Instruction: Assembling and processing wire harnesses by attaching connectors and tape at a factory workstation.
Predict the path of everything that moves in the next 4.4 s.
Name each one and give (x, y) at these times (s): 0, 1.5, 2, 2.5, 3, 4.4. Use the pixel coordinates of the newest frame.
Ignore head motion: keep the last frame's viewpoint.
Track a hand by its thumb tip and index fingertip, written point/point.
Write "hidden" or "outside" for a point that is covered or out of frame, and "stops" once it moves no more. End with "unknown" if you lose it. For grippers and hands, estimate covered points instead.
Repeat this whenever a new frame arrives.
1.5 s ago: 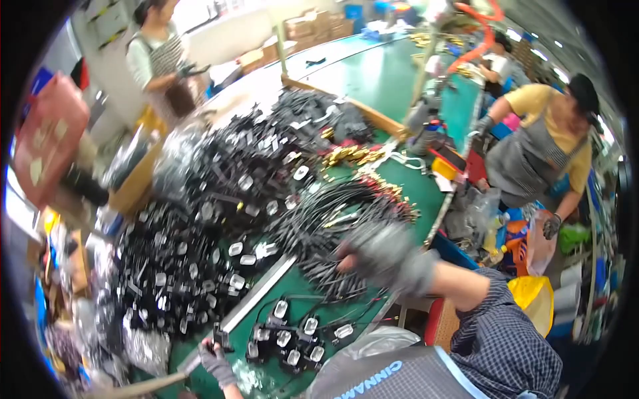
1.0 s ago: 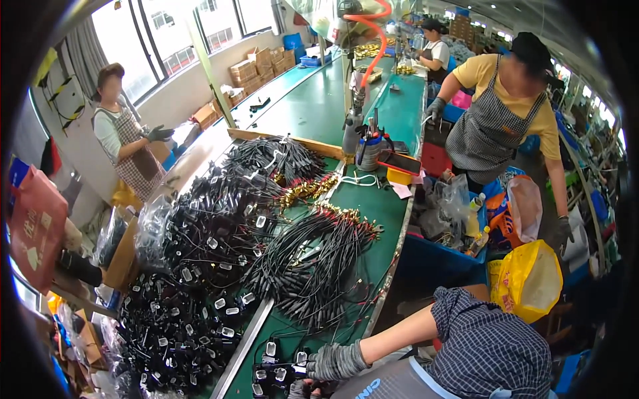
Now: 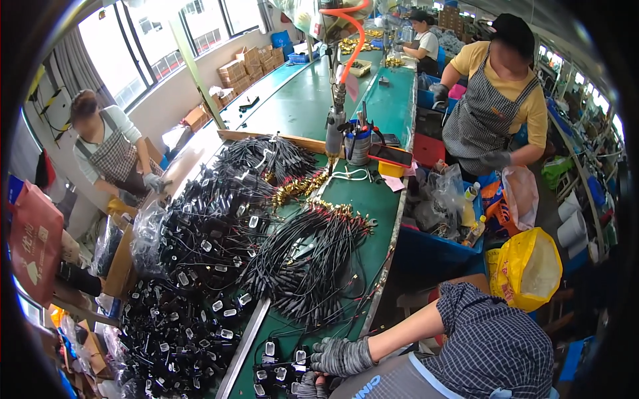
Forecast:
black cable with connector: (347, 330) (315, 354) hidden hidden hidden hidden
black plastic lamp housing: hidden hidden (207, 383) outside (282, 375) (331, 376)
black cable with connector: hidden hidden hidden (294, 296) (309, 324) (350, 327)
left hand: (321, 376)/(318, 369) (252, 387)/(255, 386) (203, 378)/(200, 379) outside (280, 381)/(275, 377) (339, 376)/(335, 371)
right hand: (322, 376)/(319, 365) (324, 354)/(320, 351) (350, 295)/(344, 288) (293, 296)/(296, 294) (292, 362)/(286, 356) (338, 372)/(338, 366)

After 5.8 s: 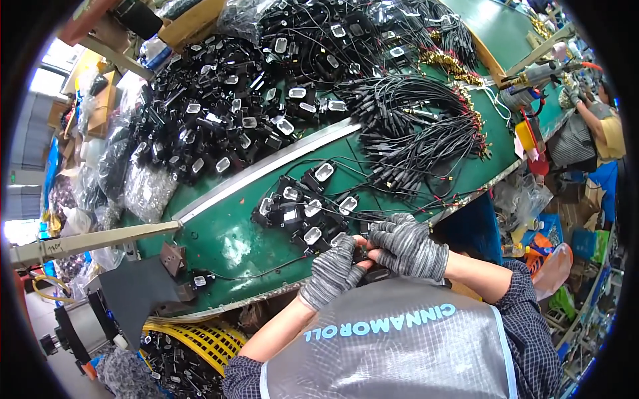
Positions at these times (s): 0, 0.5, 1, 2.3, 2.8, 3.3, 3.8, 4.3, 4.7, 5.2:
black plastic lamp housing: (359, 254) (362, 258) (367, 258) (262, 238) stops
black cable with connector: (371, 246) (375, 255) (380, 256) (391, 180) hidden hidden hidden hidden hidden hidden
black plastic lamp housing: hidden hidden hidden (226, 161) (218, 182) (216, 204) (359, 257) (356, 249) stops
black cable with connector: hidden hidden hidden hidden (394, 156) (487, 46) (376, 233) (417, 221) (413, 215) (411, 213)
left hand: (366, 260)/(362, 240) (369, 267)/(365, 242) (372, 267)/(368, 242) (222, 141)/(223, 145) (219, 190)/(213, 183) (212, 204)/(207, 200) (351, 254)/(354, 242) (359, 251)/(359, 239) (356, 245)/(357, 236) (358, 242)/(363, 237)
right hand: (372, 258)/(374, 244) (374, 260)/(374, 247) (379, 263)/(373, 245) (414, 185)/(414, 179) (399, 160)/(400, 153) (486, 47)/(480, 35) (378, 247)/(383, 235) (373, 258)/(376, 247) (363, 249)/(366, 235) (367, 249)/(368, 229)

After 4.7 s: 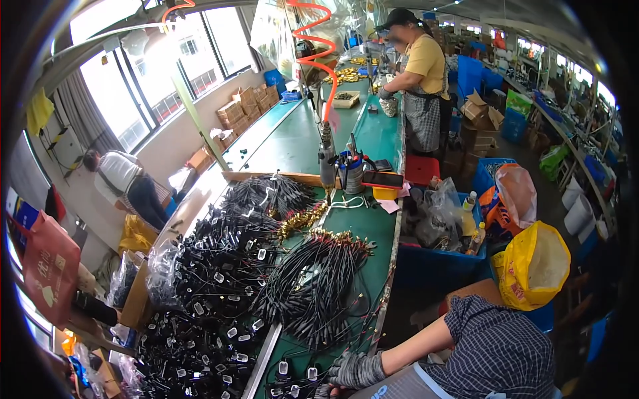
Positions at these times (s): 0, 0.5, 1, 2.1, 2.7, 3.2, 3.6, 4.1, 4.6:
black cable with connector: (349, 345) (351, 344) (335, 374) (342, 345) hidden hidden hidden hidden hidden
black plastic lamp housing: hidden hidden hidden (228, 378) outside outside outside outside (330, 388)
black cable with connector: hidden hidden hidden hidden hidden (308, 282) (287, 283) (203, 250) (337, 362)
left hand: (335, 389)/(332, 383) (338, 386)/(338, 381) (345, 390)/(338, 387) (239, 397)/(226, 383) outside outside outside (278, 397)/(276, 396) (341, 389)/(335, 384)
right hand: (337, 389)/(333, 380) (345, 385)/(333, 375) (337, 389)/(343, 382) (353, 335)/(349, 331) (325, 300)/(334, 298) (302, 284)/(309, 283) (273, 277)/(272, 273) (239, 248)/(225, 228) (338, 387)/(331, 379)

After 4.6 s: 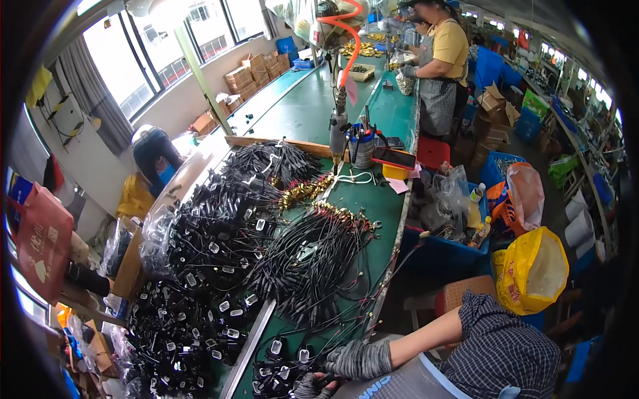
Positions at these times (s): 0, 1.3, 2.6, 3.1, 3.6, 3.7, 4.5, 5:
black plastic lamp housing: (321, 380) (333, 381) (289, 385) (294, 384) (294, 384) (294, 384) hidden hidden
black cable with connector: (329, 349) (344, 365) (321, 352) (338, 343) (338, 343) (338, 343) hidden hidden
black plastic lamp housing: hidden hidden hidden (204, 355) (219, 349) (216, 349) (243, 384) (236, 393)
black cable with connector: hidden hidden (303, 303) (292, 294) (301, 208) (314, 203) (343, 334) (344, 348)
left hand: (332, 380)/(326, 374) (337, 377)/(331, 371) (295, 385)/(289, 383) (217, 356)/(210, 356) (229, 354)/(225, 357) (226, 360)/(218, 358) (249, 383)/(237, 381) (245, 396)/(231, 394)
right hand: (329, 377)/(322, 368) (337, 373)/(333, 365) (305, 307)/(304, 302) (292, 294)/(289, 289) (333, 177)/(305, 153) (356, 177)/(324, 152) (348, 337)/(353, 332) (347, 349)/(350, 344)

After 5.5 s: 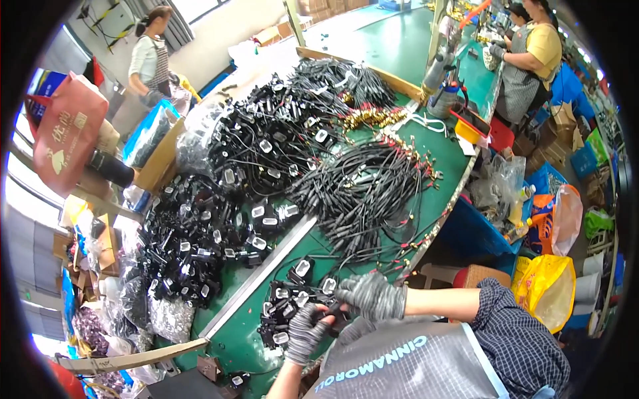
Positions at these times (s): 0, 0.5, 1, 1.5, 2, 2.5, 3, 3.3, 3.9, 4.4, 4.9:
black plastic lamp housing: (326, 315) (348, 319) (346, 312) (362, 311) (341, 316) (250, 336) stops
black cable with connector: (337, 301) (355, 301) (381, 274) (364, 293) (339, 301) (340, 289) hidden hidden hidden hidden hidden
black plastic lamp housing: hidden hidden hidden hidden hidden (246, 259) (249, 254) (256, 262) (329, 308) (347, 328) (337, 322)
black cable with connector: hidden hidden hidden hidden hidden hidden (361, 206) (354, 208) (343, 263) (354, 306) (365, 285)
left hand: (331, 318)/(326, 309) (349, 315)/(345, 309) (347, 311)/(346, 306) (363, 312)/(360, 303) (333, 312)/(333, 306) (237, 321)/(233, 317) (249, 257)/(243, 243) (256, 262)/(248, 254) (312, 307)/(309, 300) (352, 327)/(343, 316) (343, 320)/(345, 313)
right hand: (341, 307)/(339, 294) (356, 313)/(352, 305) (347, 315)/(352, 299) (366, 309)/(365, 301) (339, 306)/(341, 299) (360, 273)/(358, 268) (363, 206)/(362, 203) (358, 210)/(356, 206) (356, 263)/(355, 255) (347, 315)/(353, 319) (348, 318)/(350, 308)

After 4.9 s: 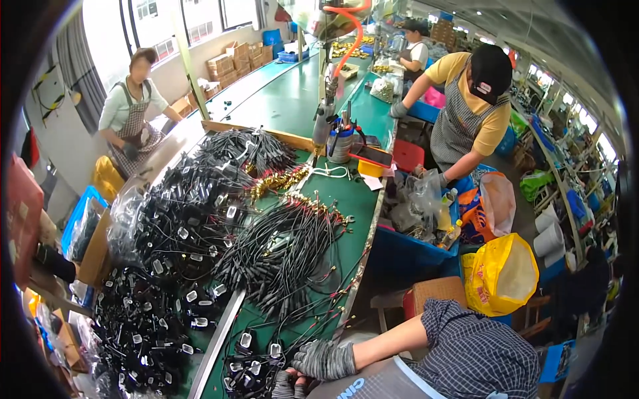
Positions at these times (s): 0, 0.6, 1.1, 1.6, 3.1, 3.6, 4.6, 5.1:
black plastic lamp housing: (297, 378) (299, 376) (280, 367) hidden hidden hidden hidden hidden
black plastic lamp housing: (186, 348) (186, 348) (186, 348) (180, 347) (248, 371) (294, 378) (304, 377) (267, 346)
black cable with connector: hidden hidden hidden hidden (274, 351) (297, 364) (302, 363) (296, 324)
left hand: (299, 376)/(298, 370) (297, 373)/(297, 368) (263, 363)/(259, 359) (190, 351)/(185, 345) (258, 368)/(250, 362) (298, 373)/(289, 366) (308, 371)/(303, 366) (264, 340)/(261, 339)
right hand: (300, 374)/(299, 364) (300, 372)/(300, 362) (312, 347)/(304, 341) (312, 312)/(309, 307) (287, 345)/(286, 338) (301, 369)/(299, 361) (309, 369)/(307, 362) (312, 331)/(310, 328)

